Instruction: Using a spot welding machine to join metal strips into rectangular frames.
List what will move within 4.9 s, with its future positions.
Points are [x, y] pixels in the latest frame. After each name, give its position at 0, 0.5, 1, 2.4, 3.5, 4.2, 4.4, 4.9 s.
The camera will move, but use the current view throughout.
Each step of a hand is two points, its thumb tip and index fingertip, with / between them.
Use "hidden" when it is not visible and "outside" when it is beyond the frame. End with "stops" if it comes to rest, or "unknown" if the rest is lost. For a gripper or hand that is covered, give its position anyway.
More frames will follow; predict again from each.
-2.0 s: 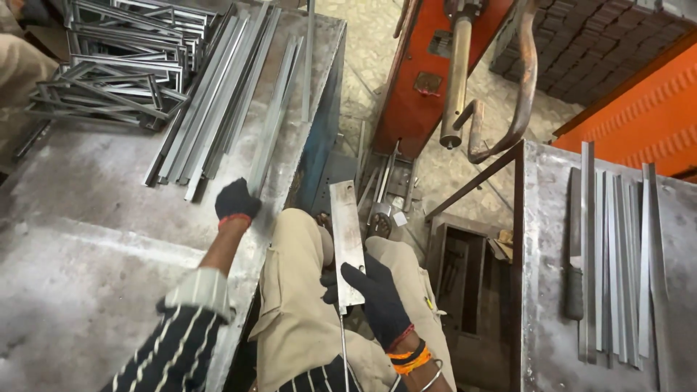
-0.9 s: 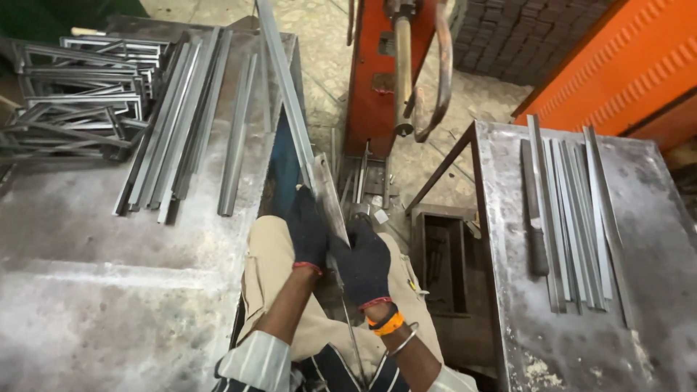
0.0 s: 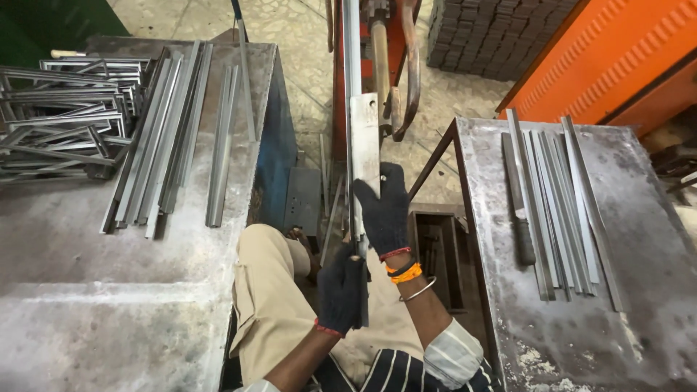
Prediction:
flat metal jig plate with rod: [365, 163] [345, 182] [336, 181] [312, 216] [287, 235] [293, 233] [297, 230] [292, 225]
long metal strip: [353, 152] [337, 195] [326, 195] [312, 234] [292, 257] [297, 255] [300, 252] [294, 248]
rectangular metal frame with rail: hidden hidden hidden [70, 287] [39, 275] [136, 292] [142, 295] [205, 203]
left hand: [355, 257]/[358, 243] [335, 158]/[343, 158] [319, 155]/[326, 156] [267, 196]/[275, 197] [159, 284]/[117, 272] [156, 271]/[152, 267] [154, 274]/[143, 265] [201, 182]/[180, 163]
right hand: [356, 183]/[373, 171] [344, 203]/[357, 190] [339, 196]/[348, 182] [343, 240]/[323, 269] [314, 253]/[296, 291] [320, 253]/[300, 289] [324, 251]/[304, 286] [318, 258]/[298, 288]

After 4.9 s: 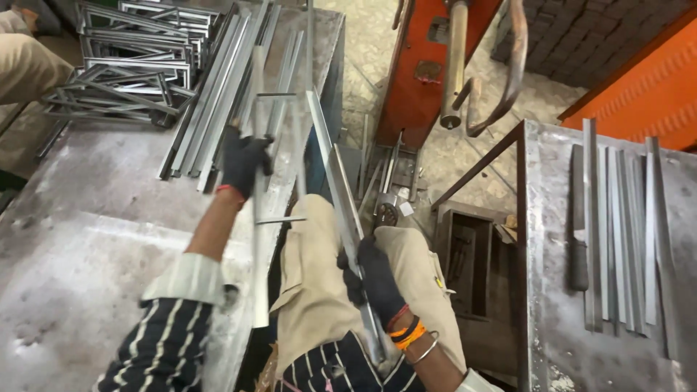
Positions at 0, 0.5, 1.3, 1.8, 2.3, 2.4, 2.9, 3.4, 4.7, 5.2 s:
flat metal jig plate with rod: [347, 199] [381, 179] [495, 192] [504, 169] [520, 147] [524, 130] [528, 116] [530, 85] [482, 191] [470, 197]
long metal strip: [345, 223] [379, 206] [472, 211] [488, 186] [503, 162] [508, 145] [514, 126] [513, 97] [464, 212] [453, 218]
rectangular metal frame with rail: [274, 163] [358, 178] [512, 198] [544, 158] [567, 117] [561, 105] [575, 82] [554, 50] [525, 204] [506, 208]
left hand: [263, 140]/[245, 117] [336, 152]/[340, 139] [426, 200]/[421, 152] [443, 175]/[437, 131] [458, 148]/[462, 119] [461, 134]/[463, 137] [466, 115]/[467, 120] [470, 88]/[471, 93] [425, 189]/[429, 191] [416, 196]/[417, 202]
right hand: [368, 237]/[343, 263] [392, 234]/[379, 244] [480, 264]/[441, 279] [488, 237]/[453, 265] [501, 209]/[471, 228] [510, 186]/[479, 205] [514, 163]/[478, 179] [518, 131]/[491, 151] [449, 251]/[447, 226] [435, 261]/[438, 234]

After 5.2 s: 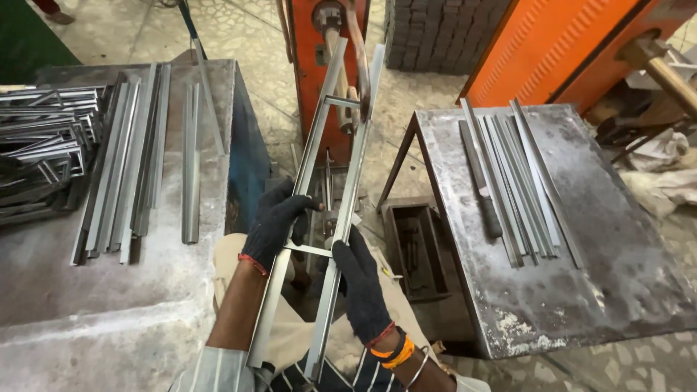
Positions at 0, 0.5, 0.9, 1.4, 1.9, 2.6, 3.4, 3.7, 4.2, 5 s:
flat metal jig plate with rod: [354, 185] [353, 178] [323, 172] [276, 172] [302, 222] [296, 207] [268, 225] [273, 237] [268, 242] [302, 237]
long metal strip: [346, 207] [347, 198] [320, 193] [275, 179] [234, 167] [253, 210] [206, 269] [168, 318] [38, 330] [38, 330]
rectangular metal frame with rail: [325, 177] [324, 171] [294, 169] [241, 169] [205, 167] [224, 201] [173, 271] [132, 317] [34, 358] [34, 358]
long metal strip: [195, 162] [195, 162] [195, 162] [195, 162] [195, 162] [195, 162] [195, 162] [195, 162] [195, 162] [180, 164]
left hand: [309, 198]/[313, 203] [298, 195]/[308, 200] [276, 192]/[283, 175] [242, 187]/[245, 188] [215, 183]/[214, 183] [218, 229]/[222, 214] [182, 278]/[175, 290] [142, 336]/[143, 338] [47, 379]/outside [187, 243]/[187, 247]
right hand: [340, 248]/[341, 225] [331, 247]/[334, 221] [314, 218]/[304, 214] [284, 204]/[299, 213] [332, 253]/[316, 259] [290, 227]/[288, 211] [264, 243]/[263, 230] [271, 245]/[265, 239] [264, 248]/[259, 244] [296, 240]/[291, 232]

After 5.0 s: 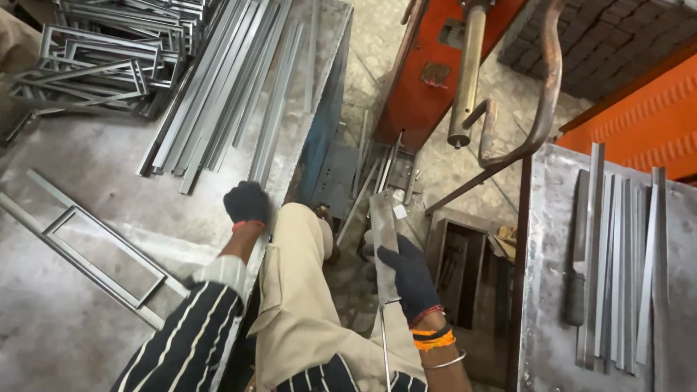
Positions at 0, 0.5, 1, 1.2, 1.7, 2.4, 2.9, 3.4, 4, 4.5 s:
flat metal jig plate with rod: [386, 248] [370, 258] [377, 261] [379, 262] [382, 236] [435, 191] [438, 206] [396, 207] [382, 205] [382, 204]
long metal strip: [279, 107] [283, 147] [285, 169] [282, 195] [338, 173] [413, 175] [413, 193] [377, 210] [363, 216] [363, 219]
left hand: [259, 191]/[258, 195] [281, 233]/[258, 227] [279, 239]/[281, 230] [287, 224]/[300, 216] [348, 206]/[352, 211] [396, 258]/[405, 266] [382, 223]/[389, 234] [376, 176]/[390, 177] [358, 166]/[374, 169] [356, 161]/[372, 169]
right hand: [380, 251]/[374, 236] [367, 259]/[363, 241] [373, 265]/[367, 253] [375, 266]/[369, 255] [376, 253]/[378, 240] [419, 212]/[439, 191] [426, 227]/[448, 204] [409, 257]/[416, 237] [412, 267]/[396, 281] [414, 263]/[374, 271]

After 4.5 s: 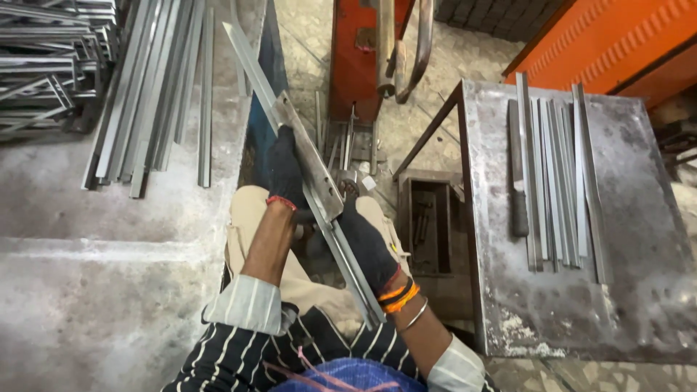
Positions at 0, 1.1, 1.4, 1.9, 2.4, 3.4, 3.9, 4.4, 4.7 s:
flat metal jig plate with rod: [311, 158] [279, 188] [281, 187] [300, 180] [299, 183] [301, 173] [329, 154] [388, 147] [429, 144]
rectangular metal frame with rail: hidden [32, 266] [61, 261] [122, 261] [138, 294] [240, 148] [289, 162] [360, 147] [406, 127]
long metal strip: [304, 180] [280, 211] [284, 210] [301, 204] [301, 207] [303, 199] [327, 177] [378, 172] [414, 165]
left hand: [282, 126]/[302, 132] [132, 241]/[96, 247] [151, 257]/[134, 257] [146, 245]/[135, 239] [137, 285]/[129, 285] [235, 146]/[221, 122] [271, 148]/[260, 122] [330, 153]/[316, 110] [368, 138]/[362, 95]
right hand: [346, 200]/[312, 216] [313, 216]/[291, 250] [315, 215]/[292, 248] [331, 214]/[307, 243] [330, 213]/[305, 243] [328, 225]/[315, 246] [350, 216]/[344, 216] [390, 228]/[369, 236] [421, 214]/[384, 216]

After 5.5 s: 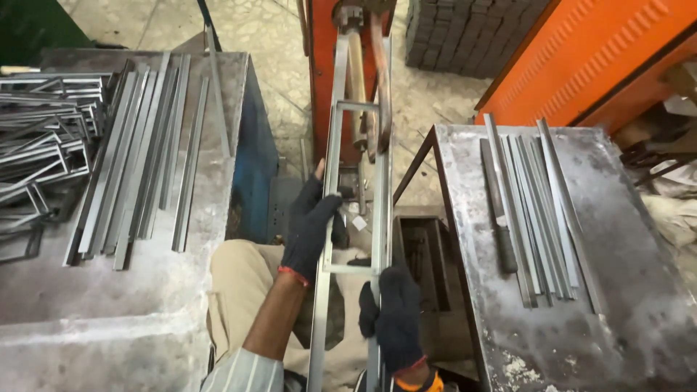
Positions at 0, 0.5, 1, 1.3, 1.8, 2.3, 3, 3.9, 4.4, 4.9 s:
flat metal jig plate with rod: [390, 194] [391, 139] [400, 100] [399, 84] [394, 118] [392, 172] [375, 216] [324, 184] [249, 275] [231, 264]
rectangular metal frame with rail: [352, 187] [355, 129] [362, 86] [363, 77] [357, 107] [354, 157] [339, 206] [281, 179] [128, 231] outside
long metal strip: [380, 212] [382, 155] [389, 111] [390, 100] [383, 134] [383, 189] [366, 232] [311, 201] [178, 234] [35, 329]
left hand: [335, 194]/[326, 157] [344, 159]/[348, 152] [349, 112]/[351, 108] [352, 103]/[353, 95] [346, 130]/[347, 118] [342, 190]/[342, 175] [319, 246]/[325, 215] [274, 214]/[272, 185] [151, 250]/[146, 249] [7, 372]/[11, 375]
right hand: [390, 264]/[366, 271] [394, 198]/[379, 194] [398, 140]/[383, 141] [398, 131]/[382, 144] [404, 177]/[398, 178] [396, 231]/[373, 254] [363, 296]/[358, 277] [320, 228]/[306, 211] [267, 294]/[272, 294] [237, 280]/[240, 294]

